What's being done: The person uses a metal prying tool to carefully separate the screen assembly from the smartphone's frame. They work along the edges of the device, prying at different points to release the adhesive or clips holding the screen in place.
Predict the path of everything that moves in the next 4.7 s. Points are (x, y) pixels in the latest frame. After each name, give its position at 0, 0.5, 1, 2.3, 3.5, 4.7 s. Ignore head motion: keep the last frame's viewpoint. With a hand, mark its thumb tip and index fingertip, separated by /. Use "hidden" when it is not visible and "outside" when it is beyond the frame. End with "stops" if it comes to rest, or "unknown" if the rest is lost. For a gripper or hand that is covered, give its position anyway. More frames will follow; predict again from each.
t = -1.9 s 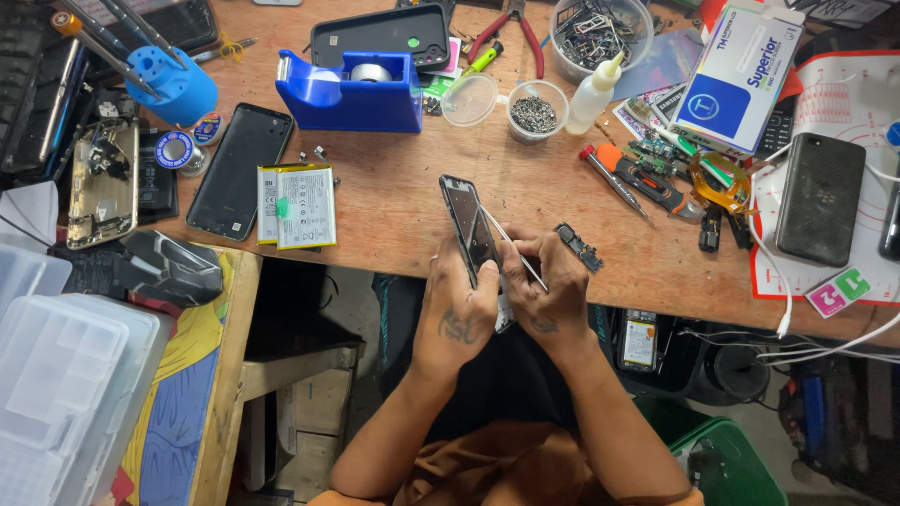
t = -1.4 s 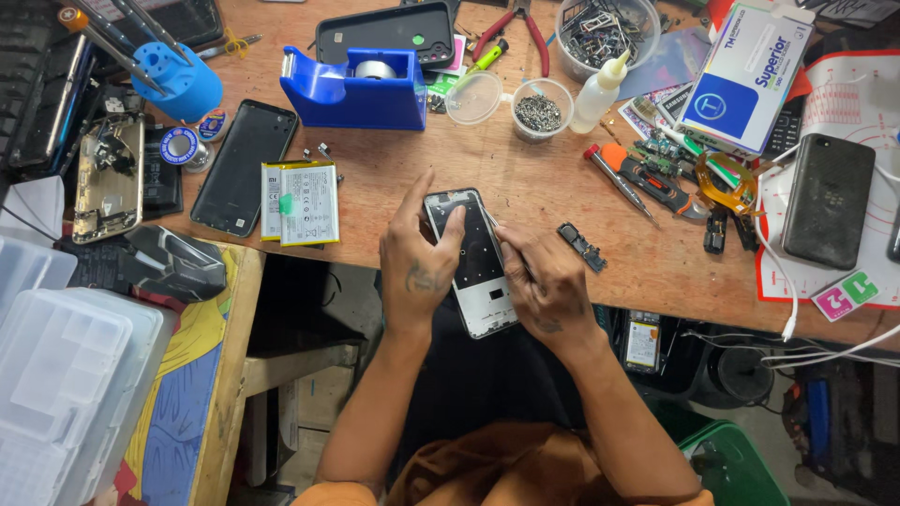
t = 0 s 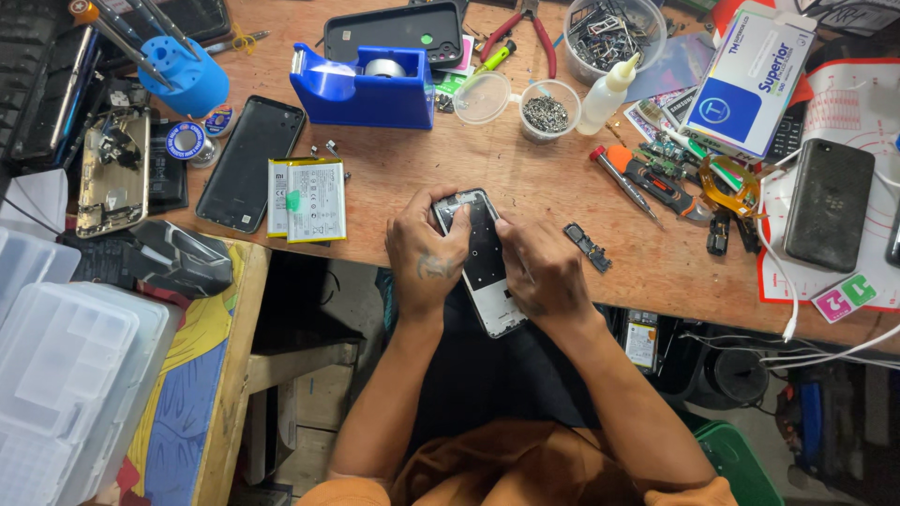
opened smartphone frame, black and silver: (481, 263) (483, 263) (480, 263) (467, 254) (448, 261) (428, 235)
thin metal prying tool (tweezers): (515, 242) (526, 235) (518, 238) (525, 233) (530, 225) (537, 259)
left hand: (465, 207)/(454, 193) (467, 212)/(453, 198) (468, 210)/(452, 194) (496, 234)/(449, 172) (475, 250)/(451, 178) (487, 244)/(463, 184)
right hand: (505, 237)/(500, 223) (512, 227)/(519, 221) (507, 223)/(516, 217) (517, 223)/(525, 217) (518, 225)/(523, 217) (522, 247)/(530, 241)

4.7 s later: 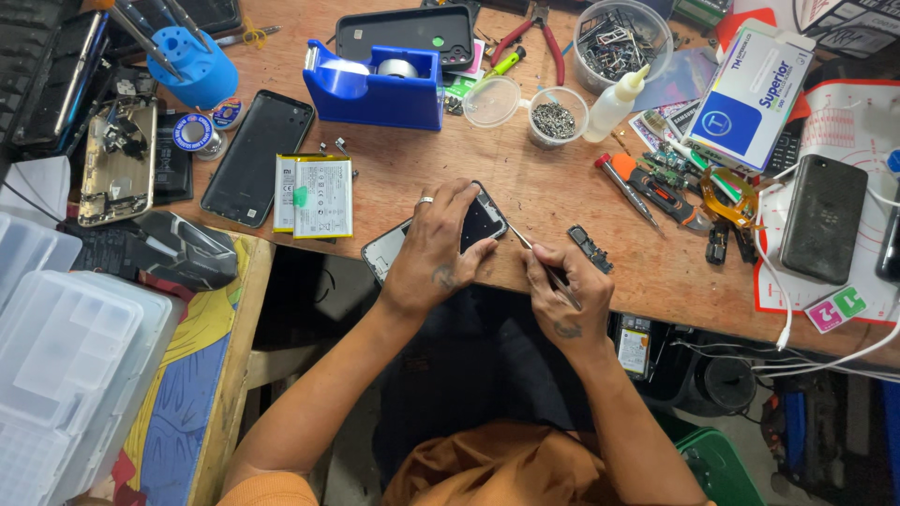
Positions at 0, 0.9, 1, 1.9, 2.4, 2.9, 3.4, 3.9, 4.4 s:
left hand: (493, 248)/(472, 186) (492, 251)/(474, 193) (492, 250)/(474, 192) (496, 251)/(476, 191) (498, 252)/(481, 190) (502, 215)/(503, 211) (502, 195)/(498, 201) (486, 203)/(464, 177) (499, 255)/(466, 196)
right hand: (528, 251)/(537, 246) (521, 244)/(530, 242) (521, 245)/(530, 244) (525, 247)/(533, 242) (532, 243)/(537, 239) (535, 243)/(538, 239) (530, 248)/(537, 246) (528, 249)/(537, 247) (517, 234)/(526, 231)

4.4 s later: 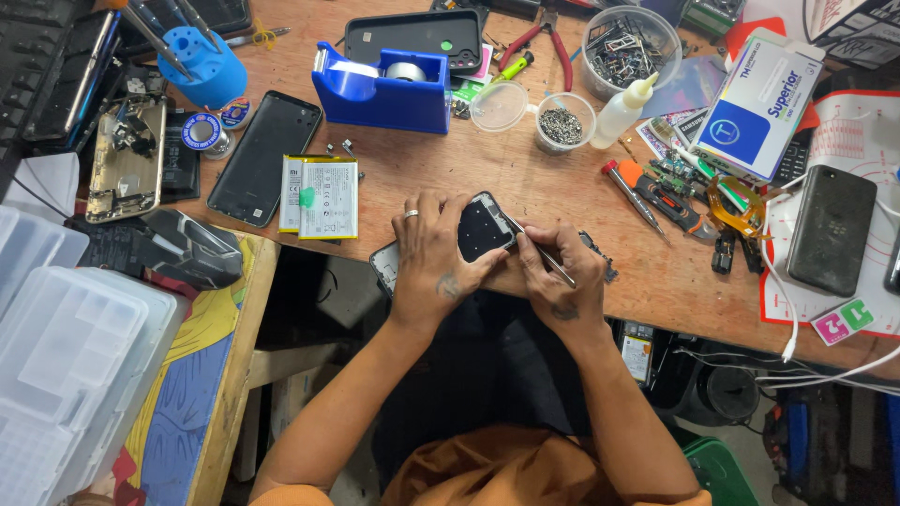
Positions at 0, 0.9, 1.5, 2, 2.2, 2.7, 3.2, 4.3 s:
opened smartphone frame, black and silver: (443, 246) (443, 245) (444, 245) (446, 245) (445, 245) (443, 244) (436, 244) (456, 266)
thin metal prying tool (tweezers): (540, 250) (531, 247) (533, 252) (540, 249) (535, 250) (530, 229) (553, 224) (548, 229)
left hand: (504, 256)/(472, 196) (502, 255)/(474, 194) (503, 255)/(473, 192) (504, 254)/(472, 193) (504, 254)/(472, 194) (503, 255)/(474, 191) (490, 271)/(474, 201) (512, 291)/(505, 226)
right hand: (523, 235)/(532, 232) (512, 230)/(524, 227) (516, 237)/(526, 235) (522, 233)/(531, 233) (517, 232)/(529, 233) (511, 218)/(521, 220) (535, 217)/(535, 215) (522, 230)/(533, 210)

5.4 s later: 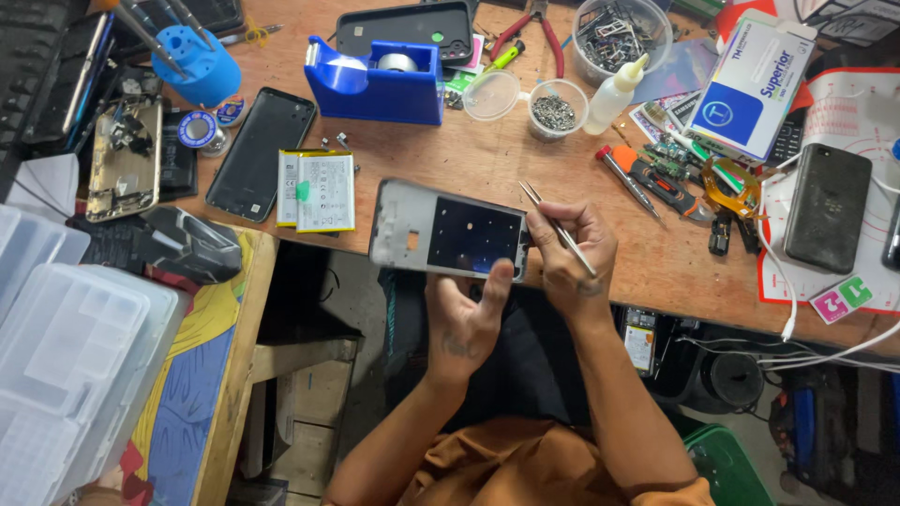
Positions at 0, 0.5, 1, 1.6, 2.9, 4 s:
opened smartphone frame, black and silver: (450, 232) (431, 206) (440, 226) (441, 232) (424, 187) (429, 185)
thin metal prying tool (tweezers): (558, 229) (561, 273) (530, 274) (524, 271) (518, 273) (533, 273)
left hand: (501, 269)/(476, 243) (462, 223)/(469, 236) (468, 239)/(462, 205) (471, 244)/(465, 213) (453, 201)/(435, 209) (451, 198)/(444, 201)
right hand: (534, 217)/(542, 213) (557, 260)/(529, 236) (512, 259)/(520, 252) (507, 254)/(515, 249) (503, 261)/(512, 259) (514, 259)/(520, 250)

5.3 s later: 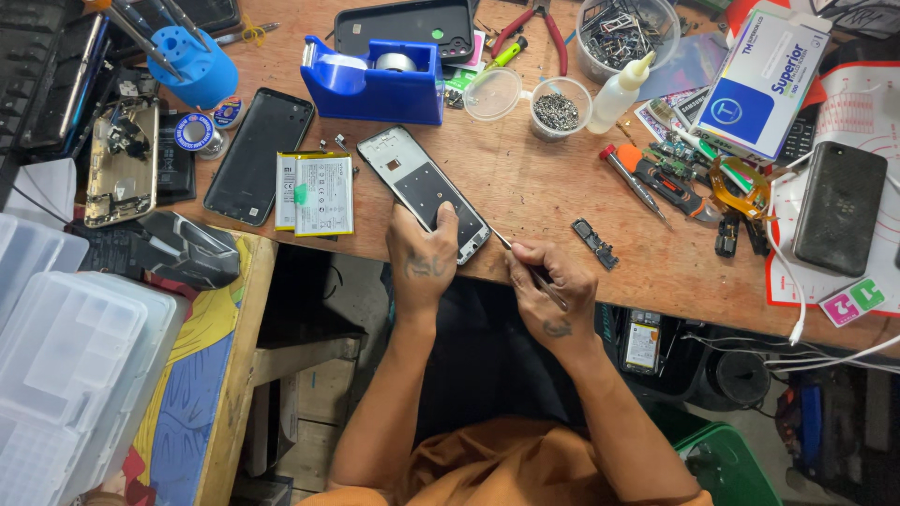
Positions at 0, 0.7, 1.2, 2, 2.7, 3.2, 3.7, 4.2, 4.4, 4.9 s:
opened smartphone frame, black and silver: (423, 195) (444, 195) (443, 200) (450, 203) stops
thin metal prying tool (tweezers): (529, 268) (544, 286) (534, 287) (545, 293) (543, 295) (534, 285) (542, 295) (537, 289) (525, 273) (537, 297)
left hand: (448, 205)/(434, 210) (465, 206)/(438, 191) (464, 210)/(434, 187) (470, 216)/(394, 156) (470, 220)/(437, 170) stops
right hand: (509, 254)/(516, 246) (527, 270)/(533, 268) (519, 268)/(528, 270) (529, 276)/(535, 276) (528, 273)/(532, 274) (521, 265)/(529, 267) (527, 274)/(535, 280) (520, 268)/(530, 273) (510, 253)/(519, 250) (521, 276)/(534, 280)

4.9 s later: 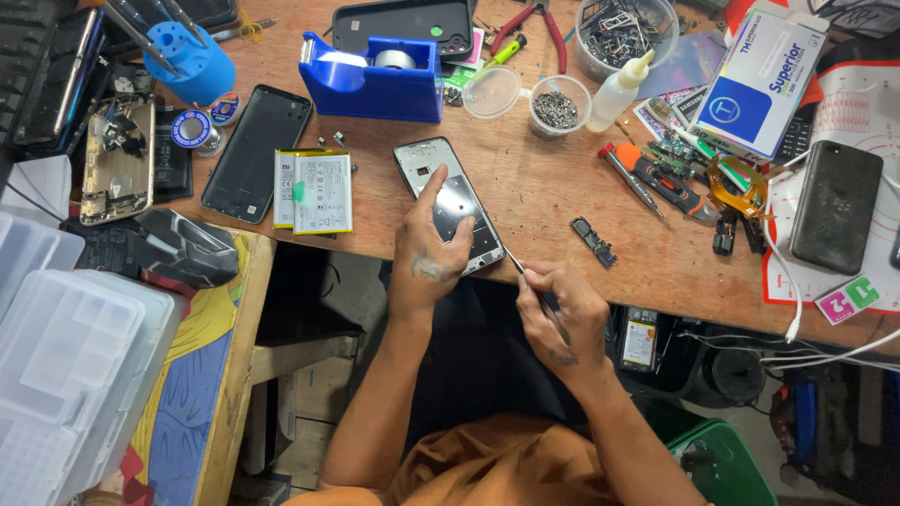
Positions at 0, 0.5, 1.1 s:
thin metal prying tool (tweezers): (539, 297) (539, 293) (521, 258)
right hand: (522, 276)/(535, 280) (520, 270)/(529, 273) (506, 244)/(515, 241)

